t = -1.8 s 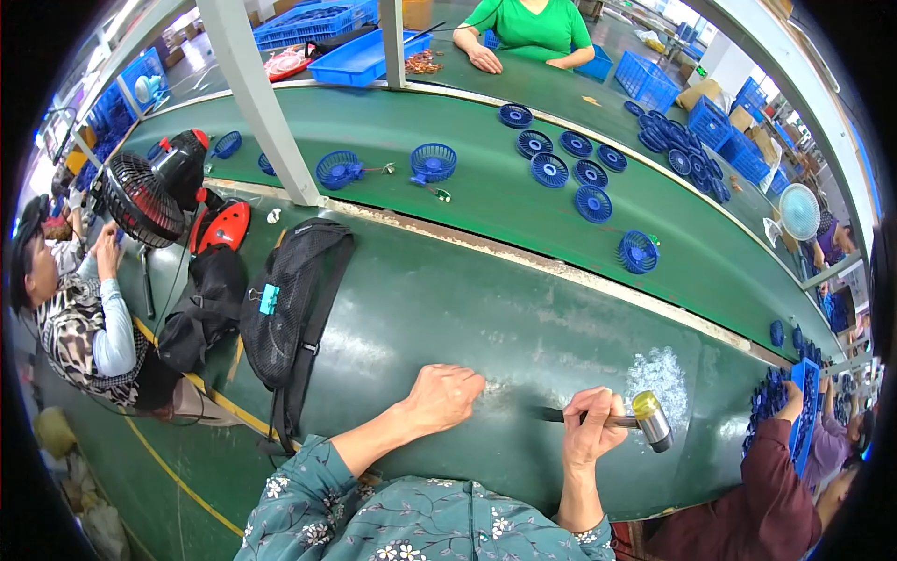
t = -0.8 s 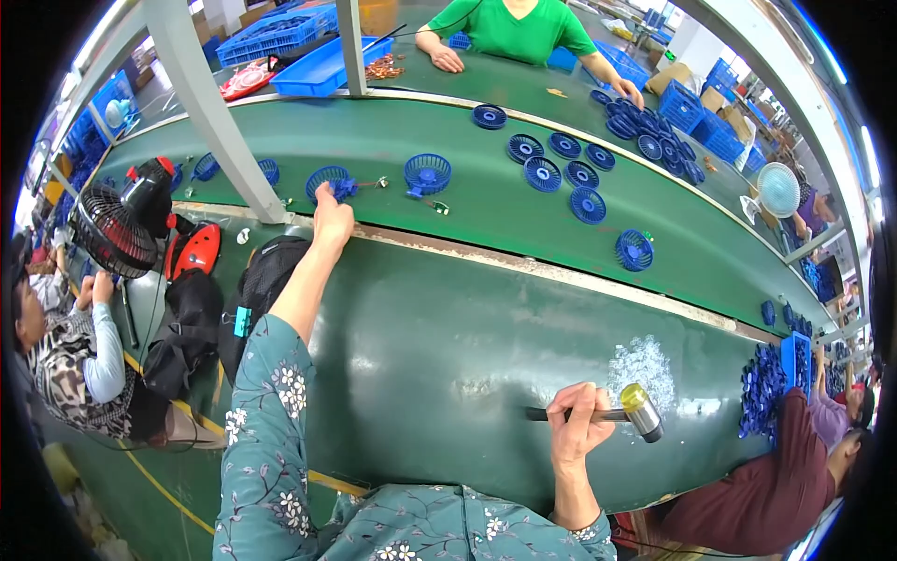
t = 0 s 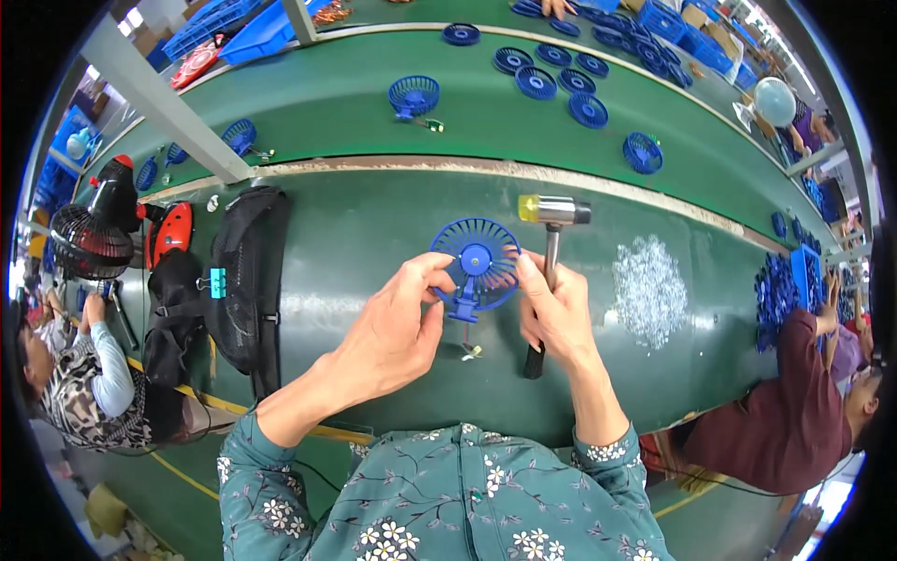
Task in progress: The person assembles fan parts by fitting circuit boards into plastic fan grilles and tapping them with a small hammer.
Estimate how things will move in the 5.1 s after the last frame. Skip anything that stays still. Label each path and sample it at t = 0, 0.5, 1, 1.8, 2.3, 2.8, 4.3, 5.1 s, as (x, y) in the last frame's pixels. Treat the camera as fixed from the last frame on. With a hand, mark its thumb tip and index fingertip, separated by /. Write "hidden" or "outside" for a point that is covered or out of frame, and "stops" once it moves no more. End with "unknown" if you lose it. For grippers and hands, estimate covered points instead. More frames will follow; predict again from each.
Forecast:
small hammer with yellow and black head: (549, 266) (563, 270) (546, 266) (506, 311) (509, 315) (535, 286) (579, 287) (628, 257)
blue fan grille with circuit board: (475, 262) (500, 281) (479, 279) (471, 263) (466, 270) (469, 282) (474, 296) (482, 306)
left hand: (433, 308)/(441, 257) (453, 305)/(449, 278) (485, 310)/(495, 305) (468, 292)/(463, 279) (467, 301)/(474, 301) (419, 233)/(416, 240) (464, 342)/(484, 322) (491, 336)/(481, 275)
right hand: (517, 261)/(505, 259) (524, 269)/(521, 266) (507, 269)/(511, 264) (503, 335)/(507, 314) (505, 333)/(507, 314) (502, 307)/(508, 301) (581, 300)/(582, 311) (619, 265)/(625, 267)

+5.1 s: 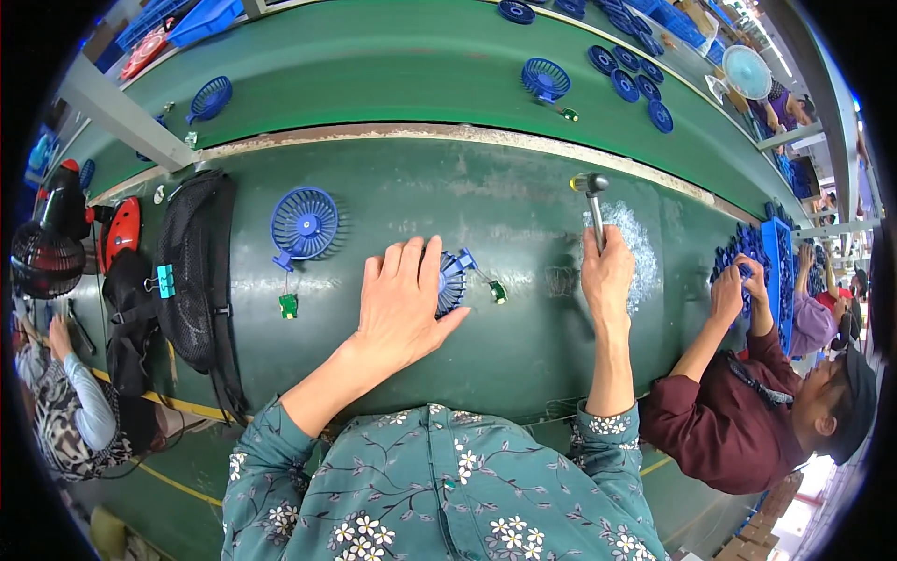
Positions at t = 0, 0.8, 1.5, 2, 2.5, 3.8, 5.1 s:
small hammer with yellow and black head: (597, 224) (557, 252) (531, 273) (525, 274) (533, 256) (471, 263) (497, 224)
blue fan grille with circuit board: (440, 283) (450, 305) (463, 311) (461, 313) (456, 281) (547, 76) (547, 76)
blue fan grille with circuit board: (146, 151) (146, 151) (146, 151) (146, 151) (146, 151) (371, 192) (451, 259)
left hand: (454, 311)/(440, 247) (452, 334)/(443, 263) (462, 346)/(459, 271) (465, 347)/(459, 270) (468, 307)/(447, 237) (345, 154)/(360, 173) (441, 280)/(466, 292)
right hand: (587, 233)/(593, 234) (533, 242)/(532, 254) (510, 267)/(495, 275) (503, 271)/(487, 282) (498, 264)/(498, 253) (450, 281)/(470, 231) (483, 216)/(486, 257)

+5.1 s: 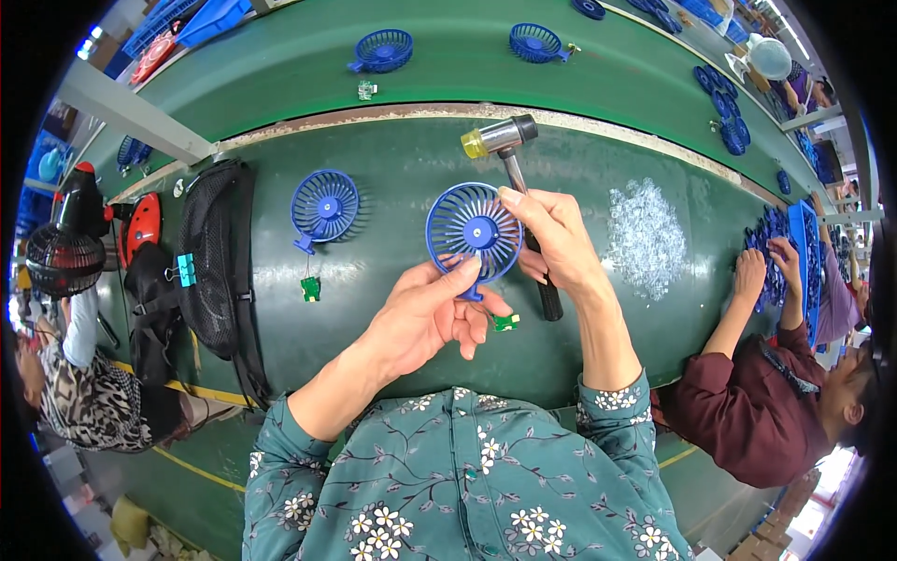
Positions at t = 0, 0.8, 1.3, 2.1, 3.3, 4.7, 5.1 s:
small hammer with yellow and black head: (521, 199) (489, 253) (484, 273) (468, 311) (490, 266) (529, 243) (535, 241)
blue fan grille with circuit board: (474, 233) (439, 187) (458, 203) (442, 208) (456, 203) (454, 281) (449, 269)
left hand: (465, 257)/(491, 270) (437, 229)/(457, 237) (438, 237)/(468, 241) (455, 275)/(424, 217) (439, 259)/(415, 210) (473, 331)/(477, 294) (459, 311)/(464, 281)
right hand: (506, 191)/(511, 233) (458, 265)/(461, 268) (477, 297)/(477, 294) (470, 315)/(467, 272) (462, 302)/(465, 269) (495, 257)/(500, 271) (533, 264)/(537, 236)

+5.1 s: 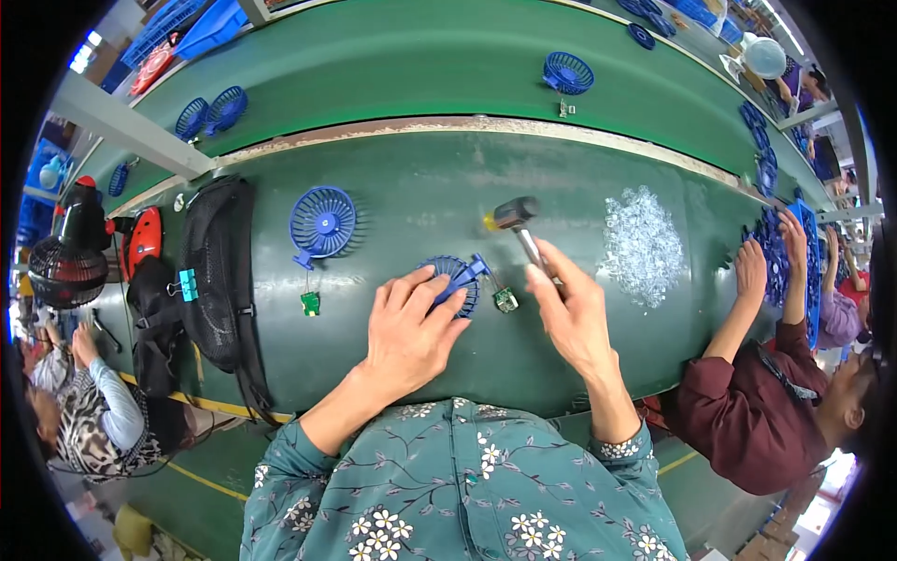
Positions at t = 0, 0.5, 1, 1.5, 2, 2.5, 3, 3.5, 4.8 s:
small hammer with yellow and black head: (533, 255) (570, 244) (551, 260) (526, 277) (535, 267) (585, 251) (554, 249) (499, 245) (490, 278)
blue fan grille with circuit board: (322, 222) (322, 222) (322, 222) (322, 222) (322, 222) (322, 222) (322, 222) (446, 260) (431, 239)
blue fan grille with circuit board: (447, 288) (444, 301) (448, 308) (463, 319) (457, 300) (429, 81) stops
blue fan grille with circuit board: (226, 108) (226, 108) (226, 108) (226, 108) (226, 108) (283, 82) (326, 120) (336, 262) (336, 262)
left hand: (459, 325)/(463, 296) (453, 339)/(450, 286) (454, 335)/(438, 264) (465, 350)/(455, 274) (474, 333)/(441, 255) (353, 117)/(339, 91) (355, 158)/(352, 147) (449, 358)/(453, 332) (435, 263)/(452, 269)
right hand: (531, 278)/(535, 249) (554, 253)/(563, 256) (523, 268)/(519, 266) (507, 275)/(489, 292) (503, 278)/(493, 268) (550, 245)/(544, 236) (526, 248)/(519, 251) (476, 257)/(488, 262) (469, 311)/(473, 292)

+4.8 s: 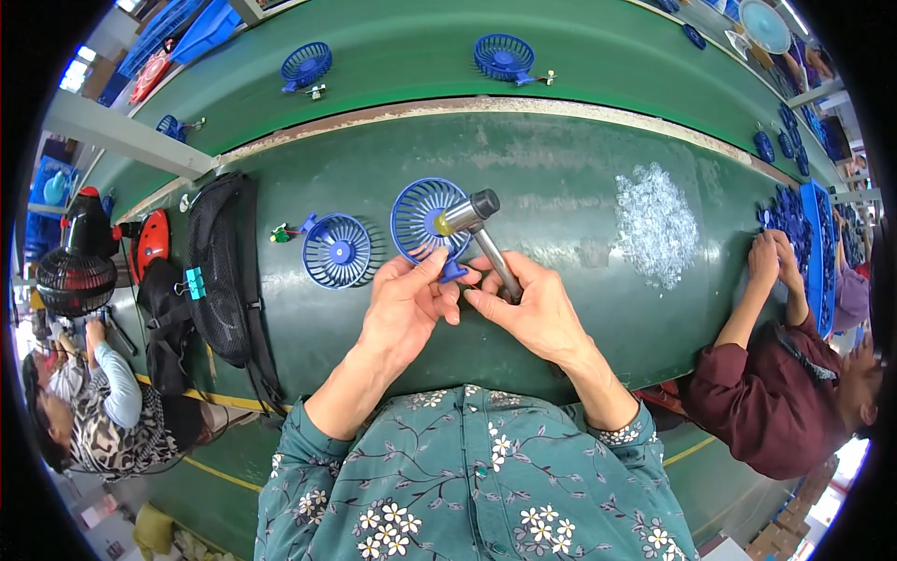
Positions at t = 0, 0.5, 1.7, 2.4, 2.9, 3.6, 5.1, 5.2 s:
small hammer with yellow and black head: (495, 259) (496, 268) (519, 237) (498, 264) (486, 280) (492, 280) (555, 205) (557, 197)
blue fan grille with circuit board: (432, 222) (439, 233) (459, 229) (437, 217) (437, 217) (453, 221) (469, 236) (474, 232)
blue fan grille with circuit board: (171, 130) (171, 130) (171, 130) (171, 130) (171, 130) (171, 130) (267, 84) (276, 89)
left hand: (437, 246)/(455, 252) (444, 260)/(458, 260) (454, 259)/(462, 253) (437, 240)/(458, 245) (436, 253)/(453, 256) (455, 257)/(450, 244) (283, 116)/(276, 91) (291, 121)/(287, 101)
right hand: (474, 294)/(478, 275) (489, 295)/(495, 278) (491, 249)/(493, 236) (475, 287)/(481, 280) (479, 305)/(489, 290) (496, 297)/(511, 277) (512, 206)/(514, 217) (519, 197)/(521, 211)

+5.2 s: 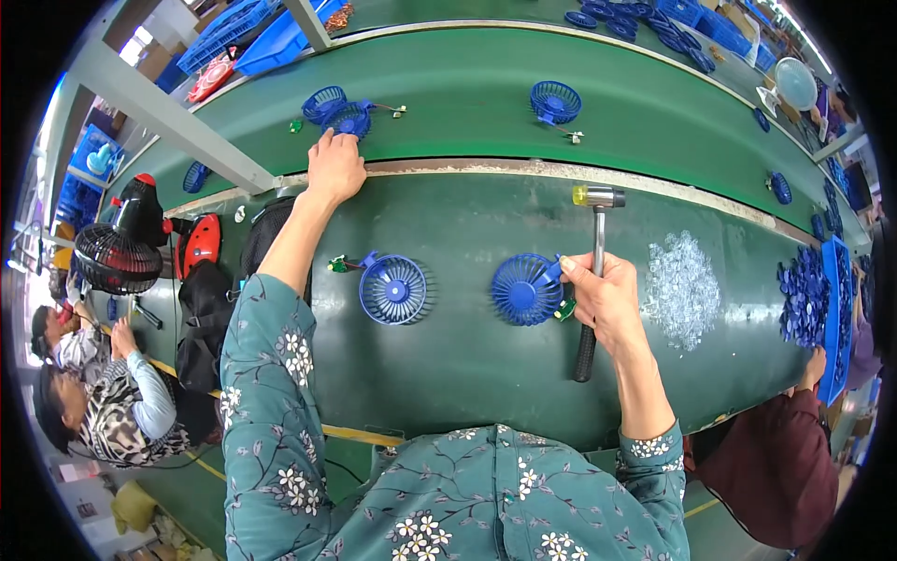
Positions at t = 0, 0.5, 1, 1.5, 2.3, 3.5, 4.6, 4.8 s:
small hammer with yellow and black head: (597, 261) (541, 294) (560, 336) (655, 269) (595, 318) (570, 333) (650, 294) (650, 318)
blue fan grille with circuit board: (527, 289) (499, 330) (499, 323) (493, 339) (518, 353) (509, 343) (440, 118) (440, 118)
blue fan grille with circuit board: (348, 123) (385, 219) stops
left hand: (356, 156)/(353, 135) (497, 352)/(506, 319) (514, 363)/(520, 340) (507, 374)/(498, 320) (523, 381)/(534, 319) (522, 369)/(510, 304) (419, 136)/(409, 108) (328, 140)/(313, 132)
right hand: (564, 259)/(564, 271) (530, 310)/(549, 317) (574, 350)/(572, 336) (650, 279)/(657, 283) (577, 316)/(562, 324) (547, 344)/(549, 342) (617, 286)/(615, 285) (615, 314)/(612, 308)

